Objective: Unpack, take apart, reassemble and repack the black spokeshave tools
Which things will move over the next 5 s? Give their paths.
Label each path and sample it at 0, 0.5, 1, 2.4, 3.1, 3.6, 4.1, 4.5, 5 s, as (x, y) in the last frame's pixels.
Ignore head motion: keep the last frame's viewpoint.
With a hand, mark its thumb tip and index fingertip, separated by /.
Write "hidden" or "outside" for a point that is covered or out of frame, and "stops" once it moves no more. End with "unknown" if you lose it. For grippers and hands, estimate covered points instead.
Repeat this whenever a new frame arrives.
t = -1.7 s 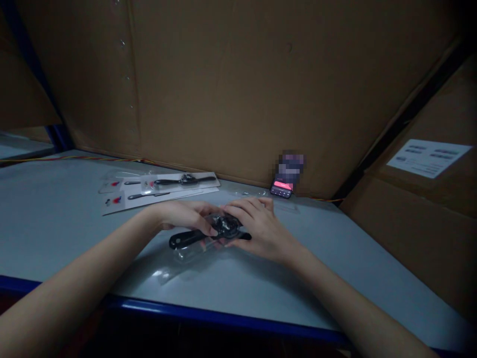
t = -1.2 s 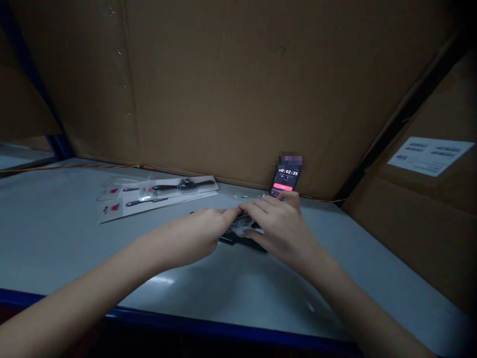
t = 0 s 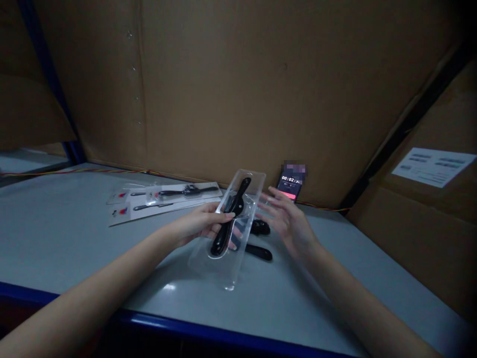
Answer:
black spokeshave: (233, 207) (242, 229) (258, 222) (278, 208) (278, 208) hidden hidden hidden (202, 199)
clear plastic blister shell: (230, 228) (239, 253) (256, 241) (282, 213) (282, 212) (303, 205) (255, 203) (223, 202) (193, 201)
yellow and white backing card: (157, 207) (157, 207) (168, 206) hidden (146, 257) (219, 237) (245, 228) (241, 222) (190, 194)
left hand: (236, 216)/(239, 216) (251, 232)/(235, 228) (143, 218)/(139, 206) unknown
right hand: (269, 200)/(263, 187) (248, 218)/(240, 213) (260, 213)/(252, 211) (283, 203)/(283, 199) (284, 202)/(283, 198) (265, 208)/(250, 205) (244, 230)/(239, 207) (246, 234)/(243, 211) (245, 225)/(240, 206)

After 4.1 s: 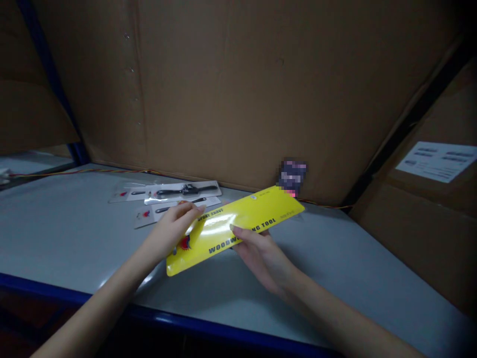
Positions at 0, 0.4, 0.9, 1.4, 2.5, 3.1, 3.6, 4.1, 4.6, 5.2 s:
clear plastic blister shell: (247, 201) (217, 200) (189, 199) (182, 194) stops
yellow and white backing card: (235, 225) (230, 219) (185, 193) (179, 189) stops
black spokeshave: (232, 243) (232, 243) (232, 243) (232, 243) (222, 238) (209, 236) (210, 216) (212, 224) (208, 233) (207, 249)
flat steel blade: hidden hidden hidden hidden hidden hidden hidden hidden (252, 205) (228, 238)
small black cap iron: hidden hidden hidden (246, 218) (245, 215) hidden hidden hidden (271, 197) (240, 225)
left hand: (204, 208)/(205, 220) (199, 277)/(212, 221) (169, 191)/(170, 194) (164, 190)/(157, 190) (217, 245)/(213, 233) (217, 246)/(211, 241) (221, 216)/(216, 219) (222, 222)/(214, 227) (225, 213)/(219, 237) (225, 248)/(219, 251)
right hand: (235, 227)/(232, 205) (237, 231)/(235, 208) (237, 222)/(234, 204) (258, 214)/(256, 212) (246, 218)/(250, 215) (263, 205)/(255, 205) unknown

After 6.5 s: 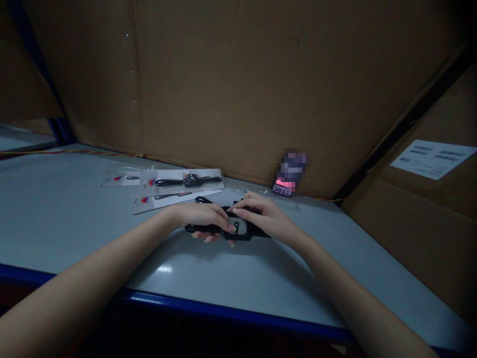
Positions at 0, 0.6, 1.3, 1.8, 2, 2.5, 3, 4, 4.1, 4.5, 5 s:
black spokeshave: (236, 230) (233, 227) (233, 227) (233, 229) (233, 230) (227, 228) (229, 226) (229, 218) (229, 218) (231, 218) (232, 214)
flat steel blade: (238, 227) (236, 225) (228, 216) (229, 221) (229, 222) (226, 220) (227, 219) hidden hidden hidden hidden
small black cap iron: (252, 211) (240, 217) (236, 223) (236, 227) (236, 227) (229, 225) (230, 223) (229, 214) (229, 214) (231, 214) (233, 210)
small silver screw: (239, 203) (239, 203) (239, 203) (239, 203) (239, 203) (239, 203) (240, 204) (232, 211) (233, 211) (235, 211) (237, 208)
left hand: (238, 232)/(235, 246) (232, 225)/(232, 241) (234, 232)/(228, 239) (233, 232)/(230, 243) (233, 234)/(232, 244) (228, 231)/(224, 246) (229, 230)/(224, 243) (234, 221)/(230, 232) (235, 220)/(230, 233) stops
right hand: (237, 212)/(232, 213) (241, 218)/(239, 214) (237, 218)/(233, 215) (235, 223)/(233, 223) (233, 223)/(233, 223) (264, 194)/(261, 195) (243, 204)/(242, 206) (235, 212)/(237, 220) (235, 212)/(239, 219) (237, 210)/(241, 218) (239, 210)/(245, 220)

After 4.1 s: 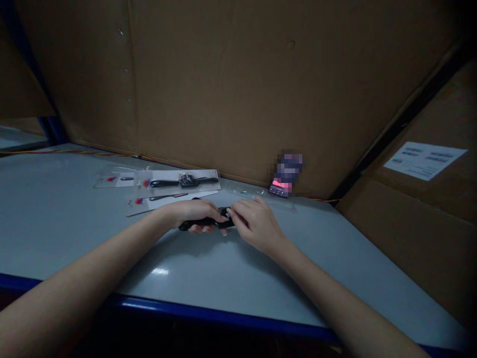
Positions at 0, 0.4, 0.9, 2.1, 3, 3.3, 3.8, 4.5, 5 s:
black spokeshave: (225, 220) (227, 219) (228, 216) (227, 212) (227, 215) (227, 207) (230, 207) (231, 203) (228, 200)
small black cap iron: (225, 216) (227, 215) (228, 212) (228, 208) (227, 211) (227, 205) (229, 204) hidden hidden
left hand: (231, 222)/(226, 234) (233, 221)/(229, 236) (232, 219)/(229, 232) (229, 216)/(225, 226) (230, 218)/(226, 228) (229, 212)/(228, 221) (233, 209)/(224, 222) (233, 210)/(227, 220) (228, 206)/(226, 213)
right hand: (231, 214)/(234, 221) (233, 212)/(236, 220) (235, 211)/(240, 221) (230, 215)/(234, 221) (230, 209)/(236, 224) (230, 204)/(228, 221) (234, 208)/(238, 221) (229, 206)/(237, 219) (236, 200)/(232, 212)

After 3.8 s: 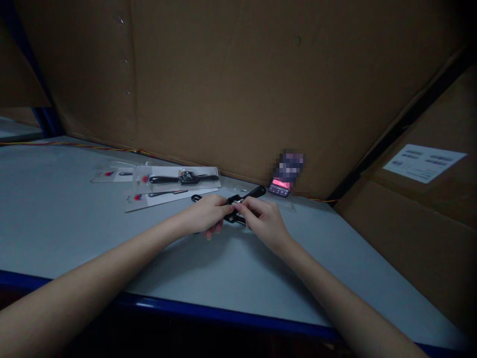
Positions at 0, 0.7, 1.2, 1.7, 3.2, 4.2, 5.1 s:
right hand: (238, 207)/(242, 220) (233, 205)/(241, 218) (241, 200)/(236, 211) (244, 200)/(247, 206) (242, 206)/(242, 210) (237, 211)/(239, 215) (238, 198)/(235, 217)

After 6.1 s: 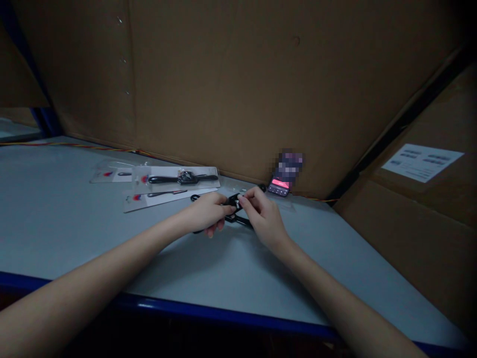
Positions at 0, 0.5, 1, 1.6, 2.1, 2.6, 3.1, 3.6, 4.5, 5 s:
black spokeshave: (233, 205) (235, 207) (234, 206) (231, 199) (231, 199) (233, 216) (234, 218) (232, 220) stops
small black cap iron: (234, 202) (235, 204) (234, 203) (232, 196) (232, 196) (235, 211) (236, 213) (233, 215) stops
small silver screw: (238, 201) (237, 202) (235, 204) (234, 199) (235, 197) (236, 209) (236, 212) (235, 214) stops
left hand: (236, 210)/(229, 219) (241, 212)/(231, 220) (237, 211)/(230, 218) (236, 207)/(229, 214) (236, 206)/(230, 214) (233, 232)/(229, 229) (235, 220)/(235, 232) (233, 223)/(233, 234) (231, 225)/(234, 239) (231, 226)/(233, 238)
right hand: (241, 200)/(241, 207) (239, 204)/(243, 213) (238, 207)/(242, 210) (247, 201)/(236, 210) (246, 204)/(238, 208) (239, 226)/(232, 199) (242, 224)/(231, 202) (243, 219)/(231, 205) (241, 231)/(227, 207) (240, 231)/(226, 206)

